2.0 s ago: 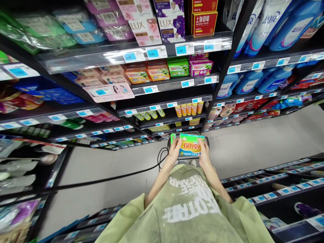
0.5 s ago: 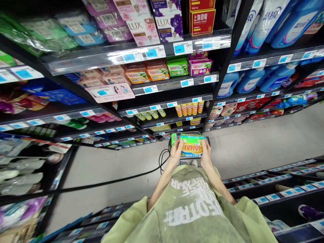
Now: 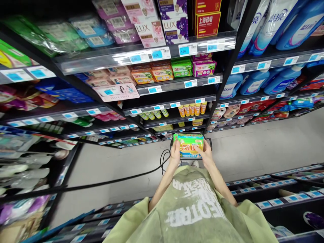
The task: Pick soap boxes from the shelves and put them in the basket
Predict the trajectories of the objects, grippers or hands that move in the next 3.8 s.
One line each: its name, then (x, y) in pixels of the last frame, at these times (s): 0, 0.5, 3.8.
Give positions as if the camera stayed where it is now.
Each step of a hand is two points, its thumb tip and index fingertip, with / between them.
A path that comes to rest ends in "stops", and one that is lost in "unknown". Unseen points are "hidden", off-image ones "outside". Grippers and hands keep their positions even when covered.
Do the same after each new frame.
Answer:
right hand: (194, 147)/(197, 138) (198, 144)/(199, 138) (204, 138)/(201, 139)

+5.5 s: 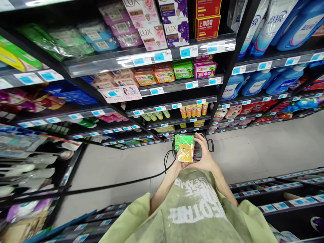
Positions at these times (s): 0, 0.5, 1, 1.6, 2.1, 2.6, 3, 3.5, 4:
green, yellow and blue soap pack: (186, 148) (187, 152) (187, 154) (186, 154) (186, 153) (202, 145) (207, 144) (201, 146) (199, 144)
right hand: (187, 168)/(192, 138) (188, 165)/(190, 138) (193, 168)/(191, 141) (191, 169)/(191, 141) (188, 167)/(189, 139) (212, 152)/(201, 140) (219, 144)/(208, 137) (202, 142)/(201, 142) (201, 141)/(201, 141)

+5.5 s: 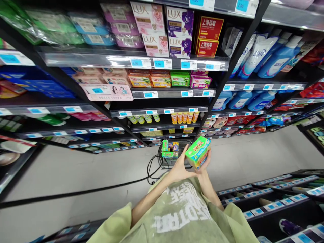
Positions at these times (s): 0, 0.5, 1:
green, yellow and blue soap pack: (198, 152) (190, 150) (186, 153)
left hand: (198, 173)/(188, 144) (185, 158)/(188, 145) (181, 163)/(193, 159)
right hand: (208, 149)/(197, 145) (199, 143)/(192, 142) unknown

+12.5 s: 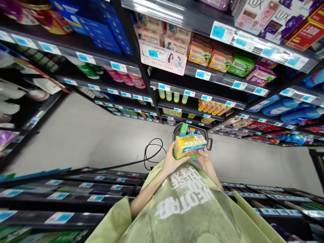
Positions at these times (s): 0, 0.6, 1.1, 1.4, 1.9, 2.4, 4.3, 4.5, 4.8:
green, yellow and blue soap pack: (190, 145) (187, 148) (187, 145) (187, 145) (187, 146) (186, 153) (182, 156) (184, 155) (192, 151)
left hand: (189, 158)/(180, 144) (185, 159)/(179, 143) (186, 155)/(179, 142) (186, 154)/(179, 142) (185, 150)/(179, 143) (181, 152)/(178, 144) (177, 163)/(176, 143) (181, 160)/(178, 142) (189, 156)/(189, 140)
right hand: (197, 150)/(196, 137) (190, 158)/(191, 140) (190, 155)/(193, 138) (190, 153)/(193, 137) (191, 149)/(194, 138) (193, 141)/(189, 140) unknown

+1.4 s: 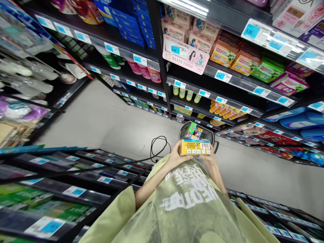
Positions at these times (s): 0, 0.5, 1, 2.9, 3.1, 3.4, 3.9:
green, yellow and blue soap pack: (195, 147) (195, 147) (193, 154) (188, 157) (190, 156) (199, 153) (228, 140)
left hand: (194, 156)/(187, 143) (193, 152)/(187, 144) (188, 153)/(186, 144) (183, 163)/(184, 143) (186, 161)/(186, 142) (196, 158)/(197, 141) (225, 147)/(227, 131)
right hand: (198, 156)/(203, 140) (199, 151)/(203, 141) (202, 144)/(198, 142) unknown

